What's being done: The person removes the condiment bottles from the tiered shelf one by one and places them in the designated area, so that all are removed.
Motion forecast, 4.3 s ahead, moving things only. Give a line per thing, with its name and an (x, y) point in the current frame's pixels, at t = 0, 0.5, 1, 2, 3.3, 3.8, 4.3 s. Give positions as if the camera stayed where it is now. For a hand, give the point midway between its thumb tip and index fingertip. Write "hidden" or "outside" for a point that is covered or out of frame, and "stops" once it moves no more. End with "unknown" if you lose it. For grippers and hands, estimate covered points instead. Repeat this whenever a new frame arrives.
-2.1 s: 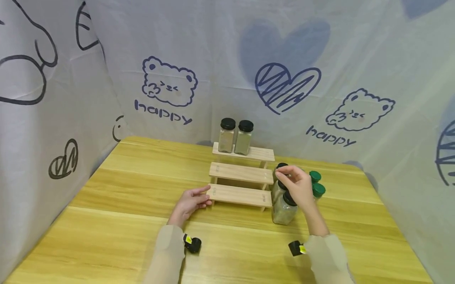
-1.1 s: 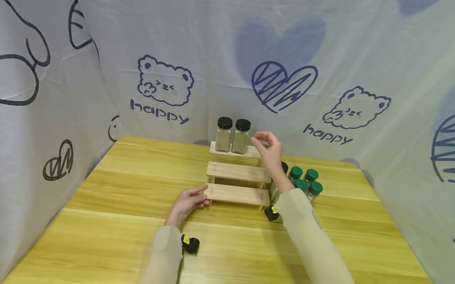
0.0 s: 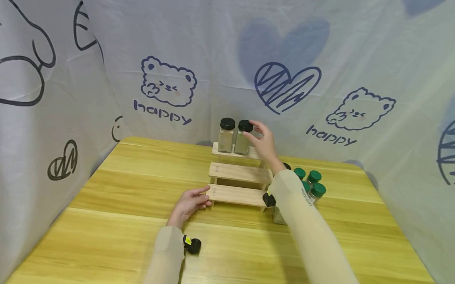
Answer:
black-capped glass spice jar with greenish powder: (243, 138) (243, 138) (245, 138) (256, 141) (260, 175) (262, 185) (266, 202)
right hand: (244, 127) (243, 130) (245, 131) (258, 135) (263, 167) (267, 179) (270, 195)

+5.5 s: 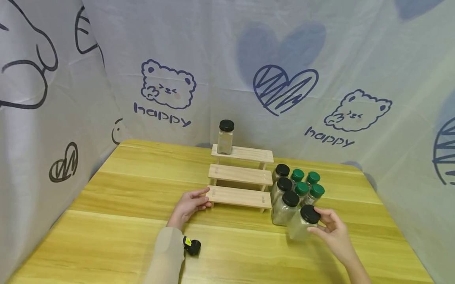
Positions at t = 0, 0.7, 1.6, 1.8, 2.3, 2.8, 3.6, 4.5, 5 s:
black-capped glass spice jar with greenish powder: (303, 223) (309, 211) (304, 211) stops
right hand: (305, 215) (309, 203) (303, 204) (303, 204) (313, 203) (317, 205) (302, 209) (265, 204) (252, 190)

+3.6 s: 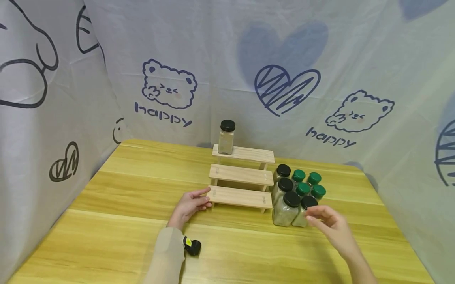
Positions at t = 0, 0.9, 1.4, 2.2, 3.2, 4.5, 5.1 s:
black-capped glass spice jar with beige powder: (227, 137) (227, 137) (227, 137) (227, 137) (226, 137) (230, 139) (241, 144)
right hand: (303, 210) (265, 204) (253, 190) (238, 159) (225, 131) (230, 134) (243, 141)

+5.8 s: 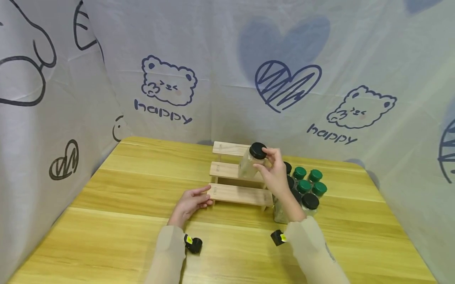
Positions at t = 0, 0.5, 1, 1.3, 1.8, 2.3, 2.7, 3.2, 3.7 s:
black-capped glass spice jar with beige powder: (252, 160) (257, 177) (270, 193) (281, 204) (295, 215) (310, 222) (322, 222) (329, 214) (324, 209)
right hand: (255, 157) (261, 173) (274, 189) (285, 200) (299, 211) (312, 217) (323, 218) (329, 210) (324, 206)

